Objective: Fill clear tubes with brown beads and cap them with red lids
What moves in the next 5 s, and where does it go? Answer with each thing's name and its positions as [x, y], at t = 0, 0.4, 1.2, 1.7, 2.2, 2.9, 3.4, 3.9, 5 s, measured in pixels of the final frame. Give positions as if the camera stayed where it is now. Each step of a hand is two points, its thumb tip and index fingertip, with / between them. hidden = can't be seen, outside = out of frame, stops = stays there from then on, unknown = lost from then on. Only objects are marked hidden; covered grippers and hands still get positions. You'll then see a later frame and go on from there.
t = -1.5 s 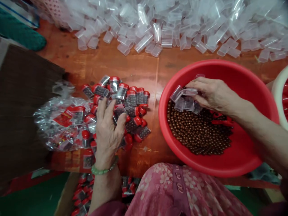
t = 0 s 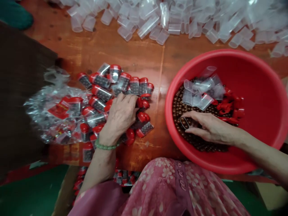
clear plastic tube: [184, 123] [190, 119] [190, 126] [192, 129] [191, 135] [178, 129] [174, 127] [112, 115] [109, 115]
red flip lid: hidden [136, 103] [146, 110] [163, 119] [173, 127] [170, 110] [175, 112] [113, 107] [105, 106]
clear plastic tube: hidden hidden hidden hidden hidden hidden hidden [190, 129] [201, 121]
left hand: [137, 107]/[140, 100] [139, 107]/[138, 106] [153, 119]/[155, 103] [168, 132]/[177, 120] [175, 144]/[177, 143] [176, 118]/[190, 109] [166, 105]/[190, 110] [121, 111]/[113, 103] [190, 128]/[194, 113]
right hand: [187, 129]/[182, 120] [191, 127]/[183, 115] [194, 130]/[186, 123] [194, 131]/[181, 118] [173, 164]/[152, 118] [168, 129]/[160, 103] [166, 132]/[154, 105] [200, 130]/[189, 123] [204, 133]/[193, 117]

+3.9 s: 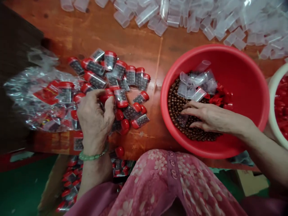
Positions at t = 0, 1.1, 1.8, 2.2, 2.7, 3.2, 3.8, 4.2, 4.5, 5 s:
red flip lid: [106, 95] [98, 94] stops
clear plastic tube: [182, 119] [192, 108] [205, 104] [206, 109] [203, 108] [202, 105] [197, 101] [197, 100] [194, 98] [194, 99]
red flip lid: hidden hidden hidden hidden [213, 101] [257, 85] [229, 91] [221, 95] [215, 98] [215, 105]
left hand: [114, 98]/[106, 90] [182, 114]/[186, 99] [212, 111]/[221, 88] [217, 116]/[222, 106] [215, 113]/[214, 108] [221, 115]/[212, 109] [227, 113]/[209, 103] [231, 111]/[210, 97] [229, 108]/[209, 95] [225, 110]/[211, 97]
right hand: [191, 121]/[182, 115] [194, 119]/[185, 105] [210, 109]/[195, 105] [256, 86]/[247, 79] [221, 103]/[215, 100] [271, 82]/[253, 80] [240, 93]/[229, 86] [219, 100]/[225, 89] [216, 105]/[219, 96] [207, 111]/[216, 99]

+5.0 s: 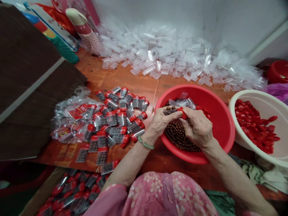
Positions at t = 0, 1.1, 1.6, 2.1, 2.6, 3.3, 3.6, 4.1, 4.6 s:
clear plastic tube: [171, 111] [175, 114] [175, 116] [175, 114] [172, 113] [172, 114] [173, 115] [173, 116] [175, 116]
red flip lid: [182, 113] [183, 102] [170, 102] [180, 101] [172, 101] [169, 103] [167, 103] [166, 104] [167, 106]
left hand: [185, 115]/[182, 110] [188, 117]/[183, 116] [189, 119]/[183, 121] [189, 114]/[183, 117] [188, 115]/[186, 116] [188, 118]/[181, 123] [186, 118]/[177, 123] [185, 120]/[182, 121] [188, 123]/[184, 123]
right hand: [181, 119]/[180, 109] [186, 105]/[181, 99] [181, 111]/[170, 106] [188, 109]/[179, 102] [179, 112]/[174, 106] [177, 113]/[172, 108] [176, 113]/[171, 106] [175, 115]/[170, 106] [177, 115]/[172, 105]

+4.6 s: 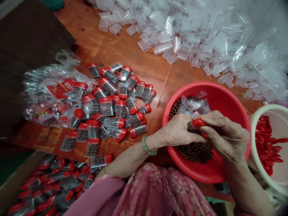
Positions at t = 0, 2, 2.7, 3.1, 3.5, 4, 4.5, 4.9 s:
clear plastic tube: [193, 127] [178, 133] [95, 138] [106, 114] hidden hidden hidden hidden
red flip lid: [198, 124] [171, 124] [95, 130] [106, 108] [111, 118] stops
clear plastic tube: hidden hidden [203, 111] [204, 111] [196, 119] [196, 131] hidden hidden
left hand: [211, 143]/[203, 140] [178, 114]/[186, 123] [81, 127]/[97, 120] [117, 114]/[112, 103] [181, 126]/[183, 116] [179, 126]/[180, 121] [184, 123]/[183, 120] [202, 113]/[199, 115]
right hand: [198, 129]/[202, 120] [190, 132]/[189, 112] [199, 112]/[202, 111] [204, 115]/[202, 110] [191, 119]/[188, 113] [198, 140]/[192, 140] [211, 115]/[209, 110] [199, 139]/[187, 133]

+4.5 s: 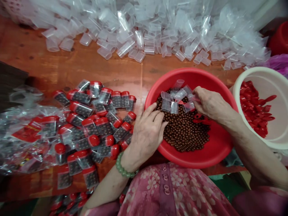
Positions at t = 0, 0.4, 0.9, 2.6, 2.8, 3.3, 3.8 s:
clear plastic tube: hidden hidden hidden [198, 139] [197, 139] [197, 140] [194, 134]
left hand: [167, 120]/[166, 116] [184, 102]/[184, 104] [183, 100]/[187, 100] [203, 128]/[205, 123] [204, 152]/[211, 128] [202, 160]/[199, 115] [203, 159]/[200, 116]
right hand: [194, 100]/[191, 96] [191, 127]/[179, 125] [190, 125]/[189, 132] [197, 150]/[189, 134] [198, 148]/[188, 134] [193, 143]/[184, 133] [192, 145]/[183, 131]

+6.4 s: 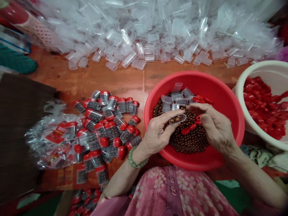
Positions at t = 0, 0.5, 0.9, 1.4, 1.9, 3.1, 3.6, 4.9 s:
clear plastic tube: [177, 119] [170, 117] [169, 114] [171, 115] [172, 117] [171, 116] [170, 117] [168, 118]
red flip lid: [191, 127] [191, 127] [191, 127] [191, 127] [191, 127] [188, 120] [190, 115] [182, 114]
left hand: [180, 122]/[187, 112] [178, 123]/[181, 112] [177, 125]/[177, 109] [181, 125]/[180, 109] [181, 125]/[184, 112] [182, 124]/[182, 120] [180, 125]/[179, 115] [184, 126]/[181, 119]
right hand: [192, 120]/[186, 108] [184, 142]/[181, 145] [187, 142]/[183, 146] [190, 108]/[187, 108] [177, 109]/[175, 110] [194, 125]/[186, 126] [191, 119]/[189, 119] [184, 114]/[182, 105]

